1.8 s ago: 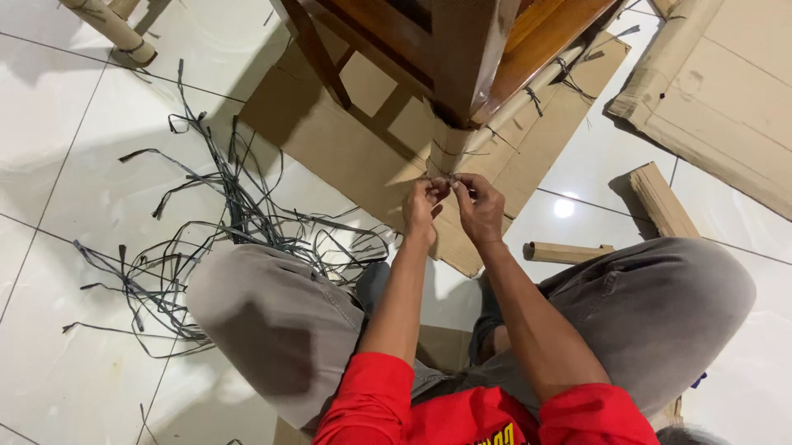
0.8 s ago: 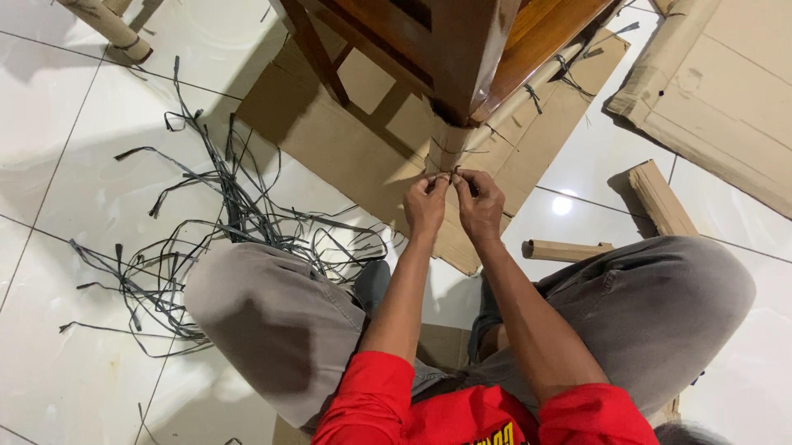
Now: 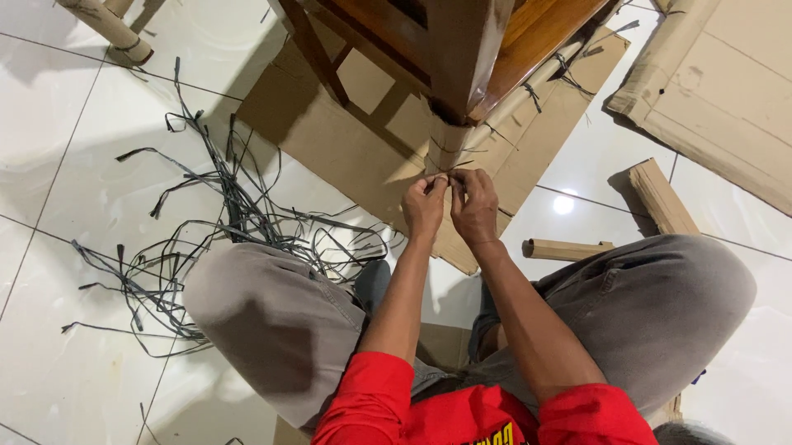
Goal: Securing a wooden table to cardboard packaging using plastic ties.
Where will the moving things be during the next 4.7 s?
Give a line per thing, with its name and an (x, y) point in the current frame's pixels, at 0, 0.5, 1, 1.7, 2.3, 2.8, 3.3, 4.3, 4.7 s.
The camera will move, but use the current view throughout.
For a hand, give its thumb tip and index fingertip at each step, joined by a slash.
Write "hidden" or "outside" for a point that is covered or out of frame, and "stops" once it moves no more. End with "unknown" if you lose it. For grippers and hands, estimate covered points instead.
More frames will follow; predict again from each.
left hand: (444, 178)/(442, 183) (438, 178)/(441, 185) (438, 178)/(443, 177) (445, 183)/(445, 180) (436, 178)/(433, 179) (436, 171)/(432, 171) (424, 180)/(424, 174) (379, 261)/(377, 253) (404, 253)/(403, 248)
right hand: (453, 180)/(450, 176) (452, 185)/(446, 179) (450, 182)/(450, 179) (451, 183)/(451, 179) (457, 179)/(458, 178) (468, 176)/(469, 182) (507, 187)/(502, 197) (430, 241)/(431, 239) (429, 246)/(430, 243)

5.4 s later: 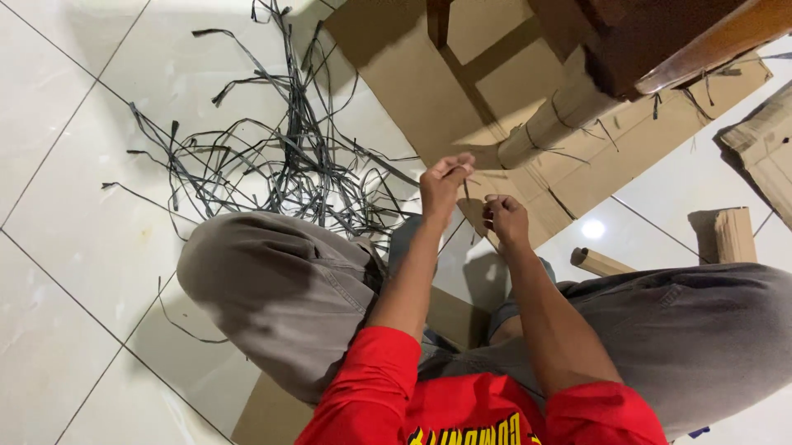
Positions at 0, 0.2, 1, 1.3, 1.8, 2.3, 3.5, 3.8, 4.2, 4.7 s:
thin black plastic tie: (473, 198) (473, 185) (481, 186) (462, 187) (451, 180) (455, 180) (576, 174) (581, 166) (532, 172) (533, 172)
left hand: (467, 169)/(469, 157) (456, 169)/(454, 159) (465, 206)/(474, 198) (438, 194)/(446, 190) (364, 160)/(354, 155) (383, 141)/(382, 134) (514, 180)/(514, 174) (520, 143)/(508, 150) (503, 166)/(492, 174) (496, 137)/(492, 135)
right hand: (491, 199)/(486, 201) (490, 195)/(488, 199) (509, 181)/(503, 173) (479, 196)/(485, 185) (478, 214)/(481, 203) (477, 213)/(475, 206) (571, 197)/(565, 196) (581, 191)/(575, 193) (557, 163)/(551, 163) (560, 163)/(553, 167)

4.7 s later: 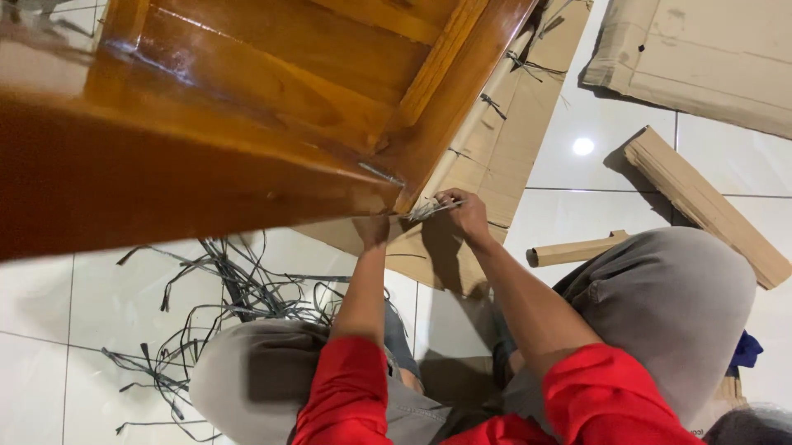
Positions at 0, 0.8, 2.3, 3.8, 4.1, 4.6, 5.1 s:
thin black plastic tie: (431, 210) (418, 228) (406, 230) (409, 231) (413, 229) (410, 228) (404, 226)
left hand: (384, 199)/(381, 198) (416, 223)/(413, 221) (404, 236)/(400, 232) (401, 222)/(408, 219) (402, 222)/(408, 220) (407, 233)/(409, 222) (398, 229)/(395, 225)
right hand: (440, 197)/(439, 201) (423, 234)/(428, 236) (409, 236)/(404, 230) (408, 228)/(410, 230) (416, 228)/(418, 231) (414, 232)/(412, 231) (418, 229)/(415, 225)

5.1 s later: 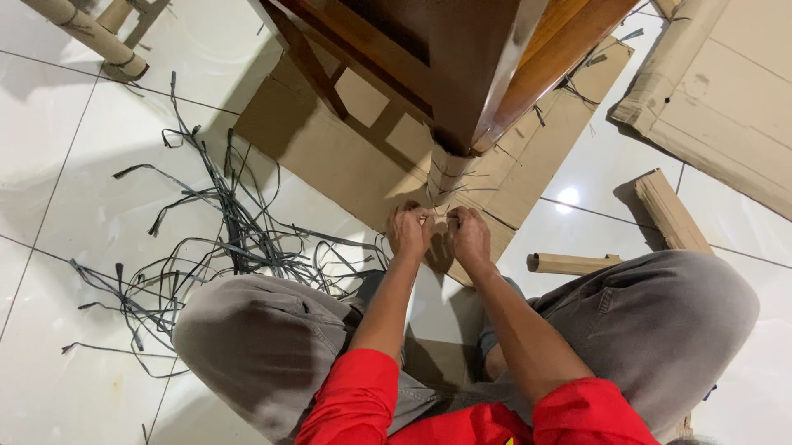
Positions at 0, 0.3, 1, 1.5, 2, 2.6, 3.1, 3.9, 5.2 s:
thin black plastic tie: (439, 215) (440, 210) (445, 206) (451, 208) (455, 209) (450, 222) (450, 220) (447, 218) (448, 213)
left hand: (432, 216)/(429, 212) (430, 201)/(419, 198) (419, 212)/(415, 203) (433, 214)/(434, 211) (429, 212)/(442, 220) (442, 230)/(439, 220) (447, 224)/(446, 219) (443, 229)/(443, 223) (443, 212)/(439, 224)
right hand: (453, 220)/(450, 217) (456, 214)/(459, 212) (468, 212)/(474, 209) (470, 209)/(476, 209) (474, 212)/(479, 212) (460, 224)/(463, 225) (458, 223)/(456, 220) (451, 216)/(449, 213) (451, 214)/(458, 213)

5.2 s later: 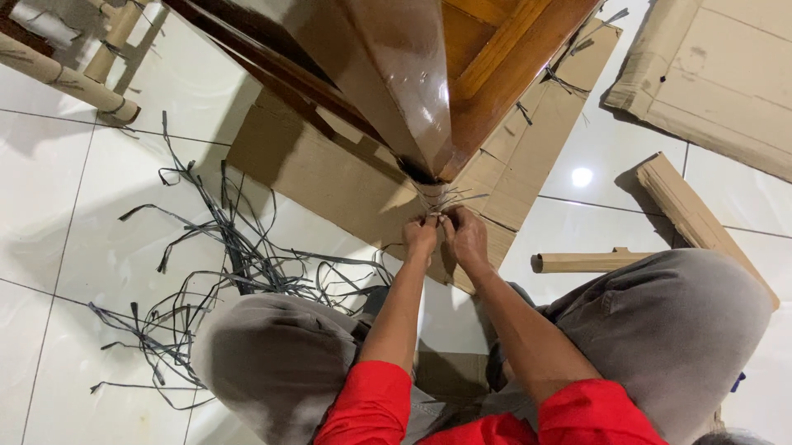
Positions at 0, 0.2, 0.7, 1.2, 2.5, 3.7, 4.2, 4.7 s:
thin black plastic tie: (439, 216) (440, 217) (441, 218) (441, 219) (439, 216) (425, 248) (405, 244) (405, 244)
left hand: (435, 216)/(434, 228) (431, 213)/(432, 227) (436, 215)/(437, 222) (437, 222)/(437, 221) (420, 208)/(416, 214) (418, 229)/(420, 226) (358, 182)/(353, 182) (149, 51)/(131, 35)
right hand: (442, 218)/(449, 216) (443, 219)/(449, 215) (443, 220)/(444, 216) (445, 224)/(447, 220) (450, 223)/(451, 217) (434, 256)/(436, 255) (438, 240)/(440, 242) (460, 186)/(462, 179)

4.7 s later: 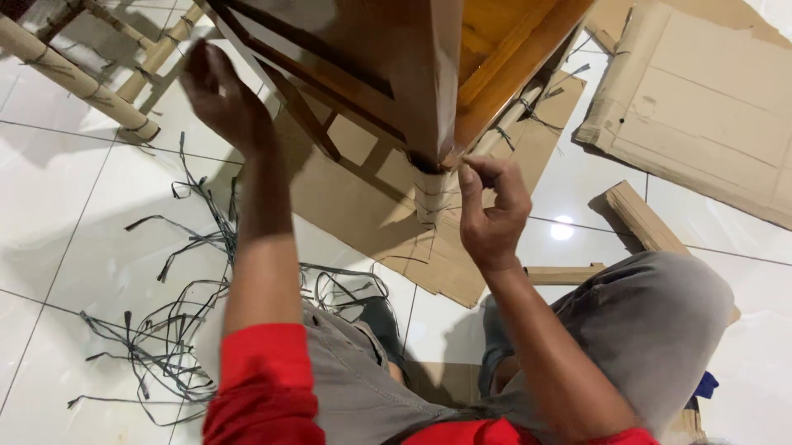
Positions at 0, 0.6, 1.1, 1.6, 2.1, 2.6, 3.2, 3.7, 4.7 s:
varnished wooden chair: (415, 74) (388, 28) (376, 13) (368, 18) (408, 36) (382, 35) (356, 22) (363, 49) (347, 89)
left hand: (213, 53)/(200, 40) outside outside (207, 16)/(228, 18) (303, 87)/(295, 84) (329, 101)/(307, 84) (385, 100)/(358, 79) (442, 129)/(448, 79) (426, 155)/(431, 167)
right hand: (464, 169)/(466, 164) (434, 120)/(428, 110) (466, 79)/(451, 78) outside outside (409, 94)/(459, 46) (470, 19)/(490, 0) (514, 25)/outside (463, 201)/(461, 170)

